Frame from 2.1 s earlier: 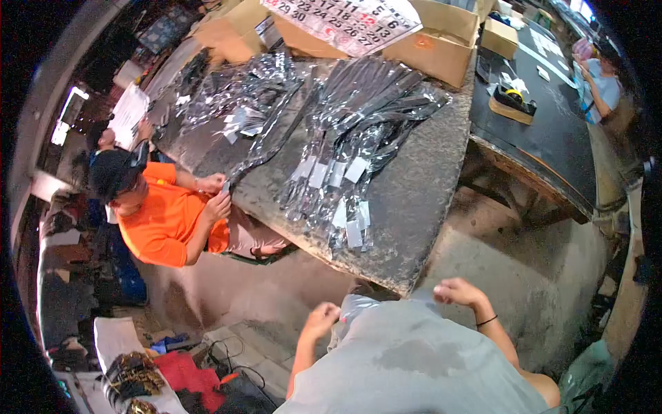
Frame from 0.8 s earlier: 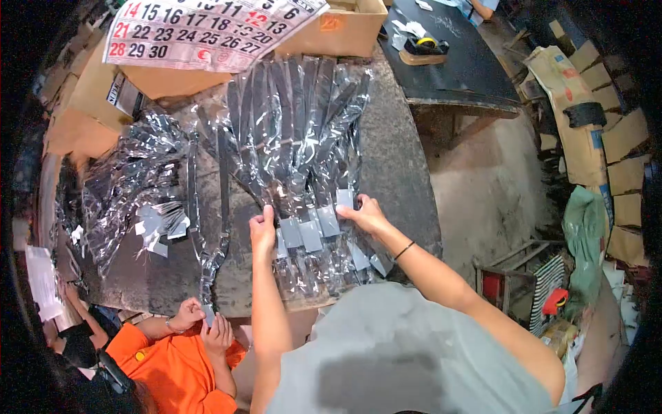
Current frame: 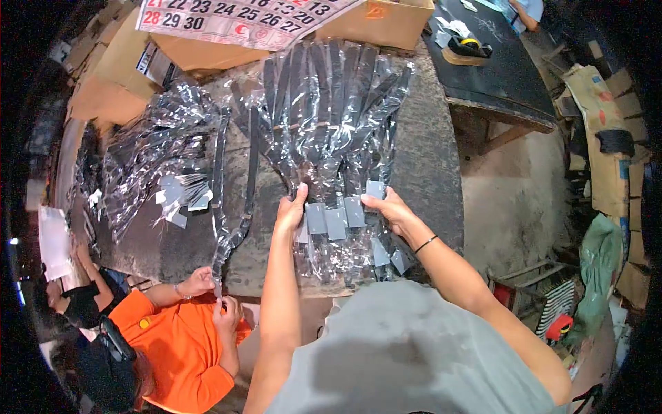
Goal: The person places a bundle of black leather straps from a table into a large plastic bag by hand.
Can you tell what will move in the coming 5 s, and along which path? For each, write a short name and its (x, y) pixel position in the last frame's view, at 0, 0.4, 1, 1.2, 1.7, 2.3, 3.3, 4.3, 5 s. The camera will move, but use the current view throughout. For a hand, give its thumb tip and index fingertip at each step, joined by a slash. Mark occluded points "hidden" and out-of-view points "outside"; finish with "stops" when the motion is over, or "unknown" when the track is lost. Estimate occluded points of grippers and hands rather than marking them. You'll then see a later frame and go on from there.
bundle of black straps in clear sleeves: (331, 155) (326, 156) (324, 151) (328, 148) (330, 151) (330, 147) (331, 138) (470, 124) (604, 260)
left hand: (307, 182)/(300, 194) (312, 187)/(310, 195) (312, 193)/(320, 200) (311, 196)/(317, 197) (315, 196)/(324, 200) (332, 198)/(330, 189) (340, 176)/(335, 163) unknown
right hand: (361, 200)/(370, 191) (362, 197)/(364, 191) (361, 193)/(356, 193) (359, 195)/(354, 191) (357, 197)/(350, 193) (348, 194)/(345, 188) (354, 175)/(352, 158) unknown

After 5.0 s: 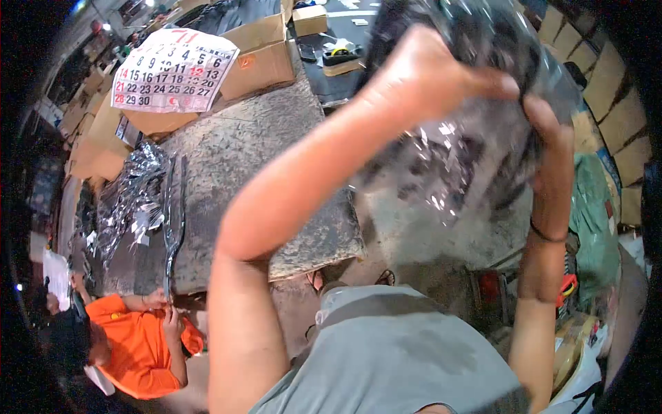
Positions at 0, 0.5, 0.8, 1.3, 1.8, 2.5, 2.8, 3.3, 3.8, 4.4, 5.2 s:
bundle of black straps in clear sleeves: (460, 114) (527, 198) (539, 182) (545, 120) (538, 76) (511, 31) (496, 15) outside outside outside outside
left hand: (513, 100)/(493, 66) (529, 220)/(528, 202) (542, 203)/(542, 194) (547, 129)/(546, 125) (536, 82)/(534, 79) (515, 33)/(513, 31) (501, 18)/(498, 17) outside outside outside outside
right hand: (526, 112)/(519, 89) (535, 226)/(540, 224) (546, 212)/(551, 211) (549, 140)/(554, 140) (542, 83)/(543, 84) (517, 38)/(518, 37) (504, 20)/(503, 19) outside outside outside outside

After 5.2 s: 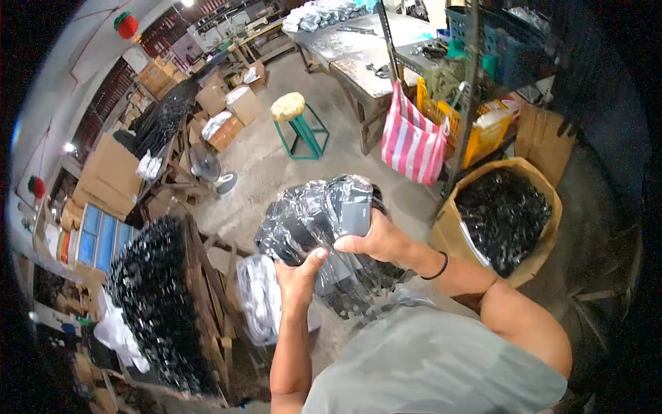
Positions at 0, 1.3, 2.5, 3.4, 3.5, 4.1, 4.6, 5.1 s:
bundle of black straps in clear sleeves: (319, 226) (287, 38) (346, 14) (355, 23) (356, 24) (361, 33) stops
left hand: (324, 249)/(307, 230) (281, 25)/(277, 25) (343, 11)/(346, 15) (353, 21)/(362, 26) (354, 21)/(363, 26) (366, 35)/(372, 41) (330, 34)/(332, 45) (327, 32)/(329, 44)
right hand: (340, 244)/(333, 215) (287, 25)/(289, 22) (345, 7)/(348, 9) (356, 15)/(359, 22) (358, 16)/(361, 23) (374, 34)/(381, 37) (351, 38)/(360, 39) (348, 44)/(357, 47)

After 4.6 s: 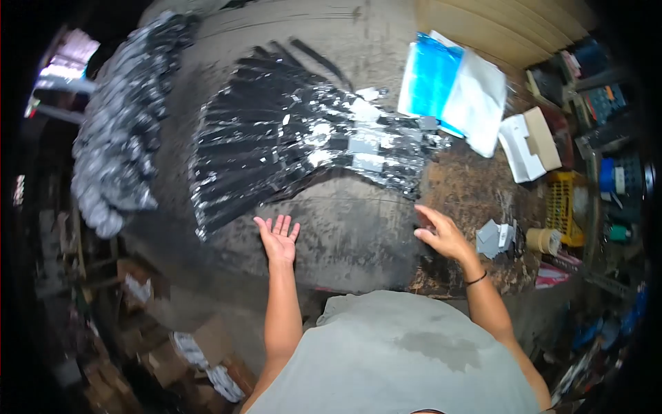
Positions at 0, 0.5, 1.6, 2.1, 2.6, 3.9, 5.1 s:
bundle of black straps in clear sleeves: (300, 137) (297, 134) (306, 110) stops
green stool with yellow seat: hidden hidden hidden (360, 339) (377, 364) hidden hidden
left hand: (255, 218)/(269, 219) (217, 204)/(237, 211) (221, 137)/(229, 152) (221, 229)/(219, 227) (327, 215)/(326, 188) (474, 325)/(486, 305) (290, 235)/(273, 217)
right hand: (419, 233)/(419, 207) (386, 230)/(392, 211) (362, 157)/(388, 159) (427, 287)/(442, 290) (363, 363)/(357, 361) (434, 370)/(428, 370) (431, 314)/(436, 309)

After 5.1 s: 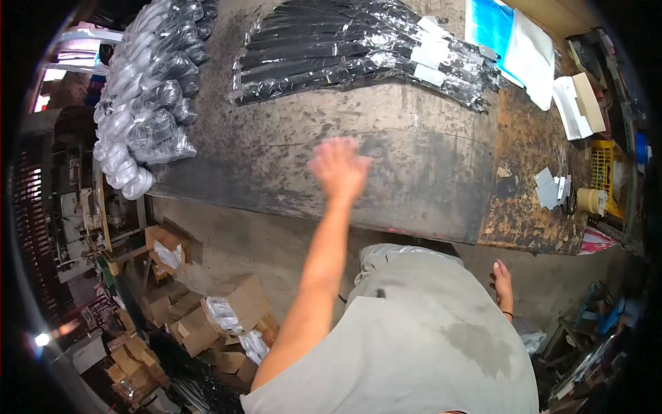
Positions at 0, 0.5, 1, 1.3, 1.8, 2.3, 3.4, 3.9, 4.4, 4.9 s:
large clear plastic bag: (531, 57) (531, 57) (531, 57) (531, 57) (531, 57) (531, 57) (531, 57) (530, 62) (544, 57) (542, 74)
left hand: (363, 170)/(343, 150) (269, 236)/(265, 235) (214, 280)/(211, 289) (306, 202)/(282, 186) (333, 224)/(322, 220) (362, 211)/(357, 215) (498, 95)/(496, 92) (535, 87)/(536, 81) (558, 66)/(550, 65) (579, 45)/(572, 45)
right hand: (495, 265)/(497, 261) (480, 284)/(482, 282) (496, 265)/(498, 263) (473, 278)/(474, 277) (490, 259)/(491, 254) (546, 106)/(544, 105) (534, 101)/(534, 94) (545, 91)/(545, 88) (523, 91)/(527, 81) (568, 106)/(578, 97)

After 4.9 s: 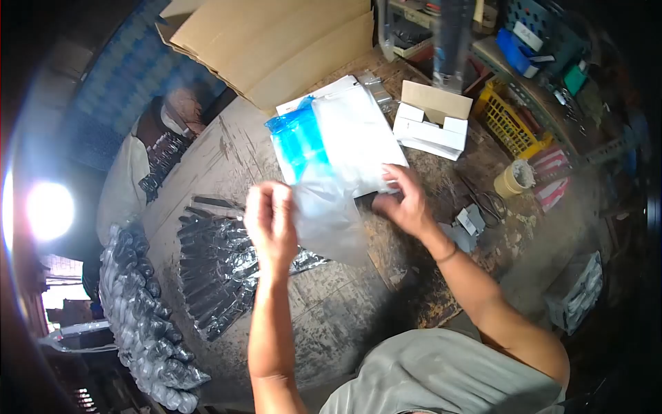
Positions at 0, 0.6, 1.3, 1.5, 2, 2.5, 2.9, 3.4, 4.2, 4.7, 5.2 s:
large clear plastic bag: (326, 212) (354, 316) (480, 361) (514, 344) (570, 321) (606, 313) (593, 323) (587, 310) hidden (574, 327) (560, 361)
left hand: (287, 188)/(288, 194) (297, 348)/(290, 338) (444, 391)/(441, 387) (516, 372)/(511, 372) (588, 337)/(579, 334) (605, 352)/(604, 344) (590, 323)/(591, 315) (596, 292)/(594, 291) unknown
right hand: (377, 199)/(381, 170) (481, 272)/(476, 261) (574, 356)/(567, 357) (603, 327)/(599, 328) (616, 337)/(618, 325) (610, 343)/(609, 341) (616, 310)/(616, 314) (602, 313)/(614, 304) unknown

